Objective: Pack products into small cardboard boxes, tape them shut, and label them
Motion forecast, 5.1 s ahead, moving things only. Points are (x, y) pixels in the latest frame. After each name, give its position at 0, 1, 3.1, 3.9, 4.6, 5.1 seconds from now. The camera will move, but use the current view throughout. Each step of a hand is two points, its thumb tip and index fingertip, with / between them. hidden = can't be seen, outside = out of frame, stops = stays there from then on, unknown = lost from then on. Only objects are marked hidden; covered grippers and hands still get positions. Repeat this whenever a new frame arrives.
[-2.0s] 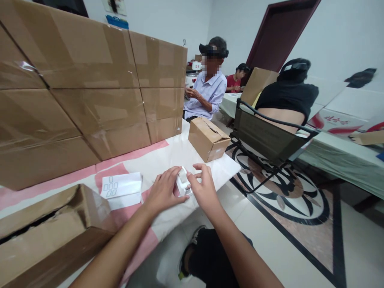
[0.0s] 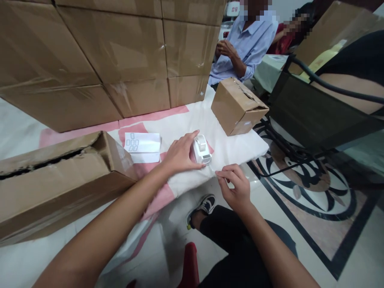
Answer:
long cardboard box with torn seam: (60, 186) (60, 186) (60, 186) (65, 187) (69, 186) (73, 181)
strip of clear tape: (213, 170) (216, 176) (119, 135) outside outside outside
left hand: (203, 165)/(199, 131) (205, 170)/(206, 142) unknown
right hand: (220, 175)/(214, 175) (222, 183)/(219, 183) (130, 131)/(127, 133) outside outside (5, 211)/outside

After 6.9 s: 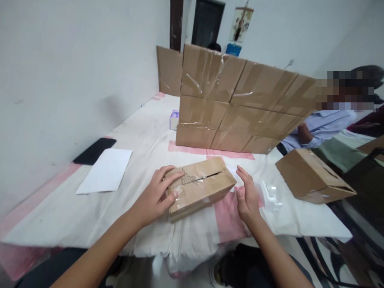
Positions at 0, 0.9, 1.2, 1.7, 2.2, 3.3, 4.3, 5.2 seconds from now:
long cardboard box with torn seam: (200, 187) (202, 190) (191, 191) (191, 192) (193, 190) stops
strip of clear tape: (200, 175) (202, 172) (192, 176) (189, 180) (191, 179) stops
white label sheet: (225, 176) (225, 176) (225, 176) (225, 176) (225, 176) (222, 174) (221, 174) (218, 167)
left hand: (177, 190)/(184, 175) (174, 187)/(182, 175) (161, 188)/(171, 176) (158, 185)/(169, 177) (163, 181)/(169, 174) (161, 186)/(172, 175) stops
right hand: (237, 190)/(234, 173) (237, 165)/(224, 165) (224, 172)/(212, 171) (240, 204)/(232, 196) (246, 164)/(242, 166) (230, 167)/(229, 166) (229, 169)/(229, 167) (219, 167)/(220, 165)

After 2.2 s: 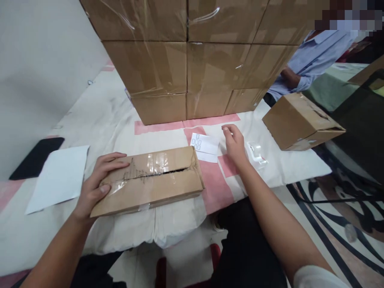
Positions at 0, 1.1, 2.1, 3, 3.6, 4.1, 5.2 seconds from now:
white label sheet: (205, 147) (202, 146) (200, 146) (197, 139) (203, 146) stops
left hand: (113, 177)/(127, 165) (114, 183)/(128, 166) stops
right hand: (225, 129)/(221, 131) (209, 136)/(208, 135) (208, 138)/(209, 136) (198, 139)/(198, 136) (212, 142)/(213, 138) (215, 136)/(215, 132) (212, 137)/(212, 132)

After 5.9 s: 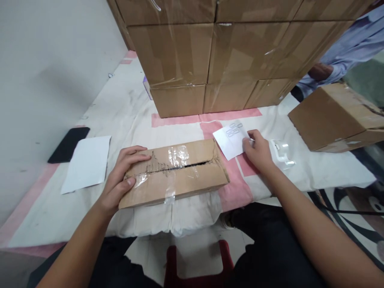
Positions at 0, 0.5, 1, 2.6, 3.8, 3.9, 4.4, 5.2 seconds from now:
long cardboard box with torn seam: (174, 172) (179, 174) (171, 178) outside outside outside (376, 148) (356, 130)
strip of clear tape: (178, 156) (181, 155) (190, 159) hidden hidden hidden hidden hidden
white label sheet: (232, 139) (226, 112) (196, 141) stops
wide taped cardboard box: (336, 118) (336, 118) (336, 118) (336, 118) (336, 118) (336, 118) (326, 99) (315, 92)
left hand: (137, 175)/(149, 158) (137, 175)/(152, 157) (139, 177)/(150, 158) (186, 177)/(183, 161) (190, 183)/(189, 166) (191, 184)/(190, 167) (193, 188)/(194, 172) (191, 189)/(195, 174)
right hand: (244, 140)/(244, 136) (230, 125)/(237, 119) (213, 148)/(214, 132) outside (354, 175)/outside (350, 170)/outside (344, 160)/outside (341, 145)/outside

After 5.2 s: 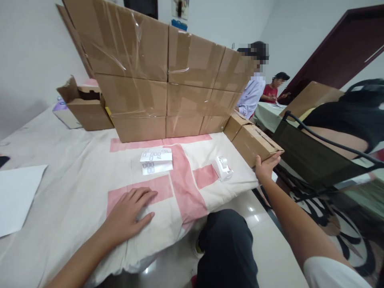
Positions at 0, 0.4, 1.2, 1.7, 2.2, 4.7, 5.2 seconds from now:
long cardboard box with torn seam: (256, 146) (254, 143) (251, 138) (247, 133) stops
cardboard box with ragged flaps: (87, 108) (87, 108) (87, 108) (87, 108) (87, 108) (115, 217) (159, 212)
left hand: (152, 212)/(157, 194) (151, 213)/(156, 195) (149, 214)/(156, 196) (153, 211)/(158, 196) (152, 219)/(154, 204) unknown
right hand: (256, 156)/(279, 153) (255, 154)/(276, 150) (247, 153)/(266, 146) (246, 160)/(249, 156) (226, 144)/(231, 145) (129, 245)/(143, 249) (183, 226)/(180, 225)

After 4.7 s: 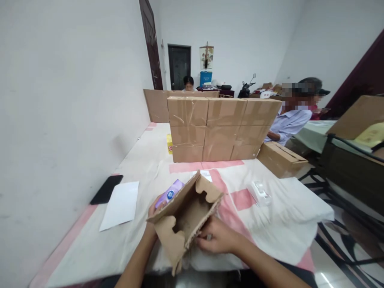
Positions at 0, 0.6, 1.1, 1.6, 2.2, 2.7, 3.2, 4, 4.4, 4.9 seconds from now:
cardboard box with ragged flaps: (187, 220) (217, 217) (217, 222) (212, 251) (210, 244) (202, 232) (204, 230) (229, 211) (222, 200) (209, 203)
purple tissue pack: hidden hidden hidden hidden (204, 204) (205, 218) (211, 214) (238, 206) hidden hidden
right hand: (196, 243)/(204, 249) (233, 234)/(231, 233) (240, 216)/(236, 202) (228, 217)/(224, 215) (230, 222)/(225, 221) (233, 225)/(228, 224) (235, 226)/(230, 227) (253, 211)/(251, 203) (233, 196)/(237, 180) (256, 183)/(249, 178)

